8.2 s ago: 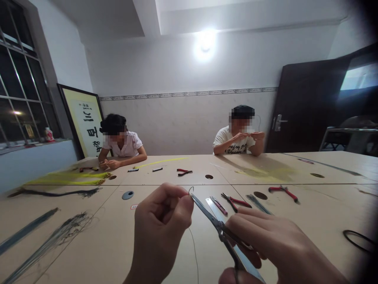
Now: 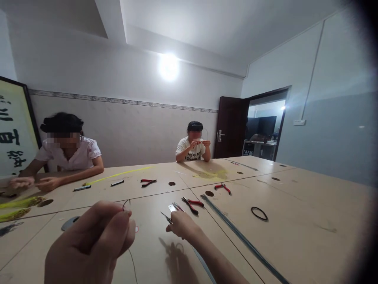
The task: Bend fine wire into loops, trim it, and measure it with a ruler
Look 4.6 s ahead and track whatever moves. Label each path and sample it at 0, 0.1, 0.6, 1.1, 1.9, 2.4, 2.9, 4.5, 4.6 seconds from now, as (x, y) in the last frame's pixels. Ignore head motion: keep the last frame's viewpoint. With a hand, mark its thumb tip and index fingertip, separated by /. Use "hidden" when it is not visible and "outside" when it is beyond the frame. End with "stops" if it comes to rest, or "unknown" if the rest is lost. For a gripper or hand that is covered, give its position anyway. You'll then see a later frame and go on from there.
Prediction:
fine wire with looped end: (126, 205) (124, 206) (133, 218) (119, 222) (146, 221) (134, 220) (147, 204) (165, 214) (165, 213)
metal scissors: (171, 221) (173, 217) (223, 236) (214, 237) hidden hidden hidden (227, 239) (227, 239)
left hand: (125, 210)/(100, 241) (125, 211)/(102, 238) (128, 224)/(114, 250) (117, 226)/(102, 247) (139, 227)/(135, 248) unknown
right hand: (166, 225)/(170, 223) (171, 223)/(174, 220) (219, 241)/(223, 241) (212, 242)/(215, 240) (180, 245)/(176, 228) (146, 206)/(141, 215) (162, 219)/(159, 224) (171, 208)/(169, 219) (172, 208)/(169, 218)

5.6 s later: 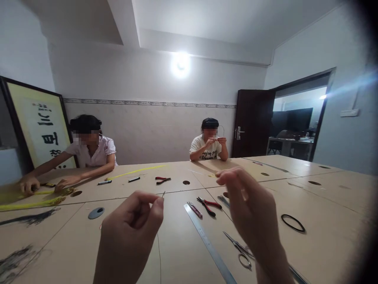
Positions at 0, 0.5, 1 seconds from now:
right hand: (225, 175)/(217, 185) (195, 204)/(194, 190) (189, 199)/(187, 191)

